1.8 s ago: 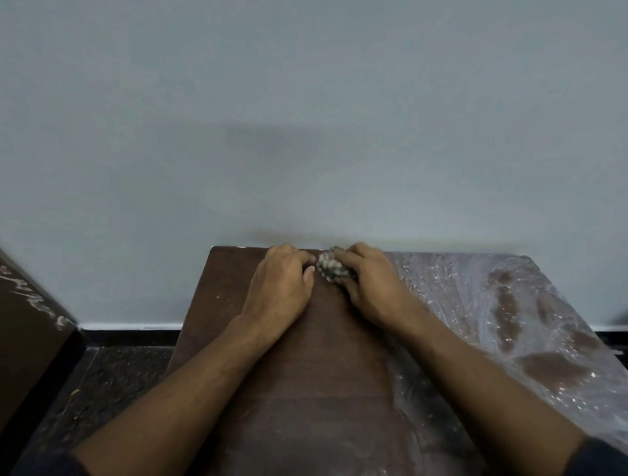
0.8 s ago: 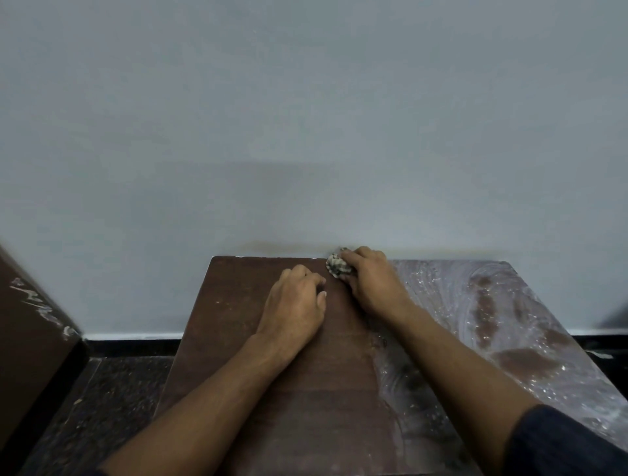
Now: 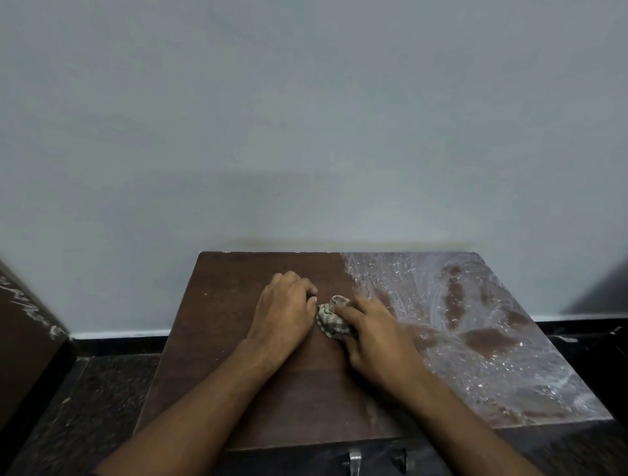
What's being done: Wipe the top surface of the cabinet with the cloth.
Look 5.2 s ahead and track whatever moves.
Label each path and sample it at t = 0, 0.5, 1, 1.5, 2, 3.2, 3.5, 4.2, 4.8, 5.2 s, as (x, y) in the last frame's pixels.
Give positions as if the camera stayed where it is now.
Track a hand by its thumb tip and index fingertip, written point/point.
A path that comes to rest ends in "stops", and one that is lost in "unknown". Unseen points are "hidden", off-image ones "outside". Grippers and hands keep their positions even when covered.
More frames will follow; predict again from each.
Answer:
crumpled checked cloth: (333, 318) (344, 334) (340, 334) (342, 400) (364, 377) (363, 399) (366, 408) (354, 302) (341, 288) (341, 267)
left hand: (315, 292)/(318, 285) (313, 319)/(315, 311) (312, 336)/(315, 328) (326, 349)/(330, 342) (348, 367)/(350, 357) (336, 368)/(342, 358) (346, 372)/(350, 359) (348, 318)/(350, 309) (335, 289)/(334, 277) (332, 274)/(330, 263)
right hand: (341, 329)/(332, 303) (349, 347)/(342, 320) (345, 340)/(338, 317) (350, 443)/(337, 395) (370, 394)/(360, 358) (371, 423)/(357, 378) (377, 442)/(363, 389) (364, 310)/(356, 288) (347, 296)/(340, 277) (349, 275)/(344, 260)

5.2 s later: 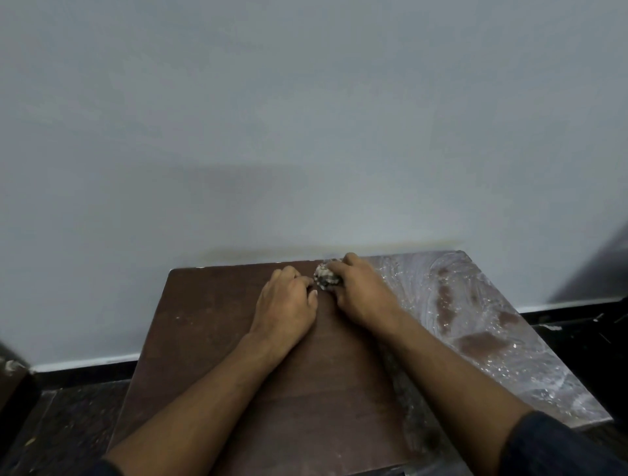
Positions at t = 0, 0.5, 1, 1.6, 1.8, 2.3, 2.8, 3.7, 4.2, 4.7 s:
crumpled checked cloth: (326, 276) (320, 260) (334, 263) (340, 324) (340, 328) (358, 379) (369, 375) (393, 406) (411, 378) (396, 396)
left hand: (316, 285)/(313, 273) (316, 280)/(312, 269) (325, 287)/(322, 276) (327, 320)/(325, 331) (337, 340)/(334, 346) (341, 375)/(341, 372) (350, 371)/(354, 367) (365, 365)/(366, 374) (367, 356)/(367, 359) (373, 356)/(373, 363)
right hand: (335, 285)/(328, 268) (329, 267)/(322, 250) (343, 272)/(336, 250) (350, 335)/(338, 309) (346, 341)/(335, 316) (367, 396)/(351, 363) (383, 393)/(366, 359) (407, 432)/(393, 389) (418, 395)/(411, 362) (402, 424)/(391, 384)

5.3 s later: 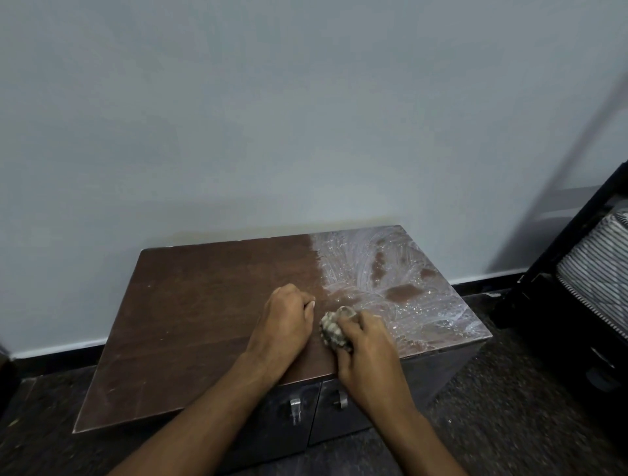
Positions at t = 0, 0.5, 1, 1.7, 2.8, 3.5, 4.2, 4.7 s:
crumpled checked cloth: (335, 328) (341, 333) (336, 309) (333, 324) (311, 238) (334, 264) (363, 308) (359, 310)
left hand: (312, 297)/(310, 310) (318, 301)/(322, 302) (315, 301)/(318, 308) (311, 298)/(314, 300) (307, 262)/(310, 255) (321, 270)/(324, 265) (340, 293)/(342, 283) (344, 305)/(346, 302)
right hand: (338, 344)/(332, 316) (345, 351)/(339, 322) (341, 320)/(337, 297) (342, 337)/(334, 310) (316, 243)/(309, 228) (339, 269)/(331, 252) (374, 316)/(362, 291) (368, 323)/(356, 296)

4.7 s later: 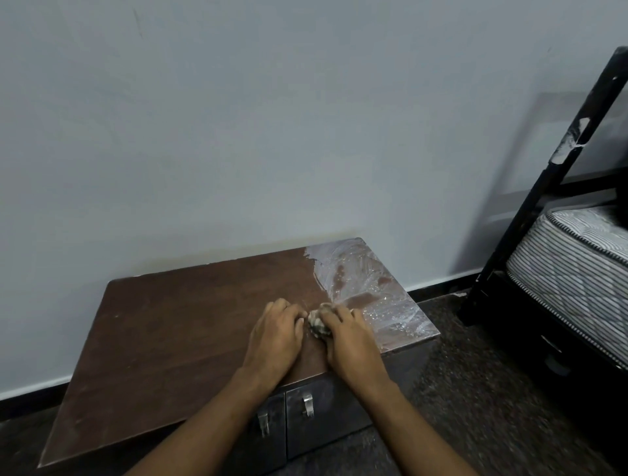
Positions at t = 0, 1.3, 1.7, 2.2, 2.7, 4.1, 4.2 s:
crumpled checked cloth: (319, 321) (332, 309) (317, 269) (303, 246) (302, 251) (341, 316) (343, 330)
left hand: (303, 317)/(306, 314) (312, 306)/(313, 302) (314, 282)/(313, 270) (306, 272)/(304, 258) (292, 261)/(291, 250) (324, 319)/(333, 313) (329, 323)/(338, 316)
right hand: (327, 332)/(315, 308) (343, 315)/(335, 291) (322, 273)/(315, 258) (312, 248)/(302, 236) (307, 255)/(300, 243) (342, 322)/(337, 302) (343, 343)/(335, 318)

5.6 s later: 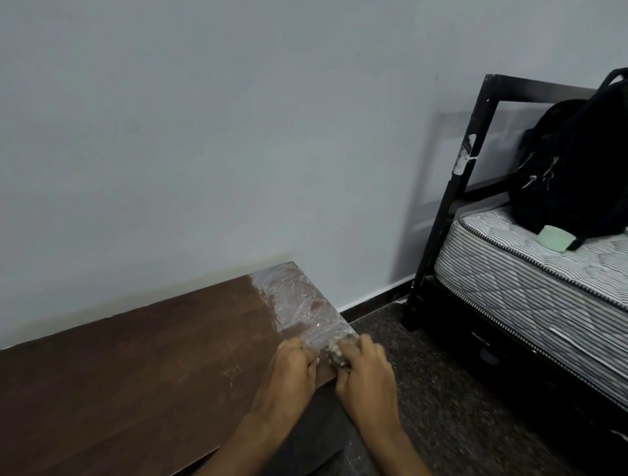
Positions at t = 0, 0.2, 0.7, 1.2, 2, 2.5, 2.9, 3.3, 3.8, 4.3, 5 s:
crumpled checked cloth: (338, 353) (351, 339) (347, 335) (312, 344) (301, 338) (290, 321) (280, 315) (271, 309) (262, 288) (256, 275) (269, 268)
left hand: (315, 355)/(319, 366) (313, 353)/(317, 364) (316, 352)/(317, 360) (289, 348)/(292, 356) (284, 338)/(287, 349) (276, 326)/(272, 336) (254, 312)/(253, 311) (251, 304)/(252, 301) (244, 288)/(244, 284) (245, 285)/(247, 279) (253, 279)/(253, 271)
right hand: (342, 365)/(335, 340) (350, 350)/(345, 328) (348, 346)/(343, 326) (310, 350)/(305, 330) (306, 350)/(296, 331) (296, 326)/(284, 308) (282, 323)/(271, 306) (274, 323)/(263, 303) (263, 294)/(258, 281) (252, 280)/(250, 273) (268, 274)/(265, 263)

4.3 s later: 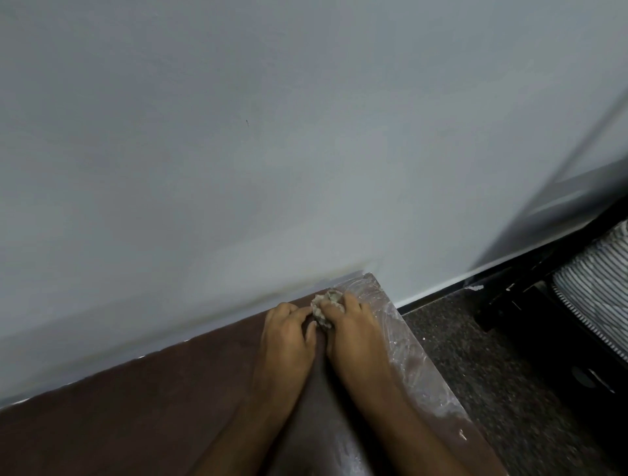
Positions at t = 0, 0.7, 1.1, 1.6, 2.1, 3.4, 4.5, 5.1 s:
crumpled checked cloth: (326, 306) (341, 290) (362, 277) (360, 290) (372, 287) (402, 345) (408, 334) (418, 355)
left hand: (312, 323)/(314, 310) (321, 308)/(320, 292) (335, 304)/(329, 286) (335, 305)/(340, 299) (352, 313)/(356, 304) (371, 372)/(371, 353) (380, 349)/(380, 334) (362, 335)/(360, 321)
right hand: (323, 318)/(317, 299) (341, 300)/(335, 279) (368, 287)/(361, 268) (364, 301)/(358, 281) (377, 295)/(370, 276) (405, 359)/(399, 330) (408, 352)/(406, 323) (420, 370)/(409, 341)

